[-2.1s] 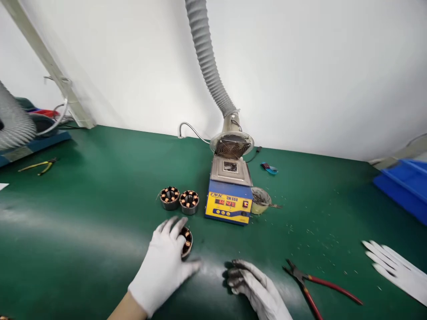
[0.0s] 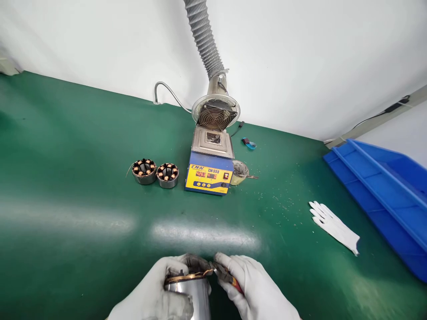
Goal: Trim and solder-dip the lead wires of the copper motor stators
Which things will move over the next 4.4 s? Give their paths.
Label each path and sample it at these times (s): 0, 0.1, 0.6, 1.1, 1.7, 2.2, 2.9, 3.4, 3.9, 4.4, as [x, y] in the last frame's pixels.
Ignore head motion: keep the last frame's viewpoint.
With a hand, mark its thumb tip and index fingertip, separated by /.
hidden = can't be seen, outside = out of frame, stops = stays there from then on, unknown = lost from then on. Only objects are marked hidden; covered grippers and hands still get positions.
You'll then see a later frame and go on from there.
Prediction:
copper-wound motor stator: [188, 294] [187, 294] [192, 292] [193, 294] [189, 302] [195, 278] [201, 250] [206, 248] [212, 252] [201, 257]
red-handled cutting pliers: [232, 281] [232, 280] [230, 287] [232, 293] [232, 296] [251, 269] [262, 229] stops
left hand: [193, 274]/[203, 271] [193, 280]/[202, 273] [198, 290]/[209, 272] [189, 299]/[207, 276] [194, 306]/[206, 287] unknown
right hand: [228, 278]/[215, 258] [228, 278]/[215, 257] [219, 289]/[213, 290] [224, 298]/[208, 266] [228, 293]/[221, 290] [241, 269]/[239, 272] [208, 248]/[193, 223] [219, 232]/[199, 231] [222, 232]/[188, 239] [207, 239]/[182, 244]

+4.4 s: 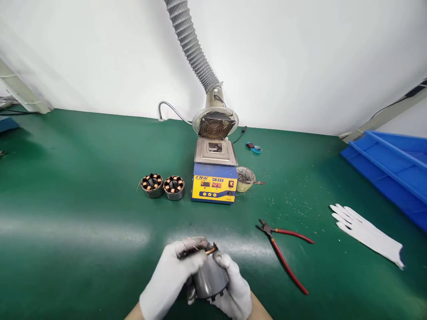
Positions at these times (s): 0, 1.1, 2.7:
copper-wound motor stator: [209, 273] [200, 272] [201, 274]
left hand: [205, 249]/[204, 242] [200, 239]/[195, 244] [181, 227]/[180, 221]
right hand: [214, 253]/[190, 259] [184, 285]/[201, 248] [185, 286]/[209, 242]

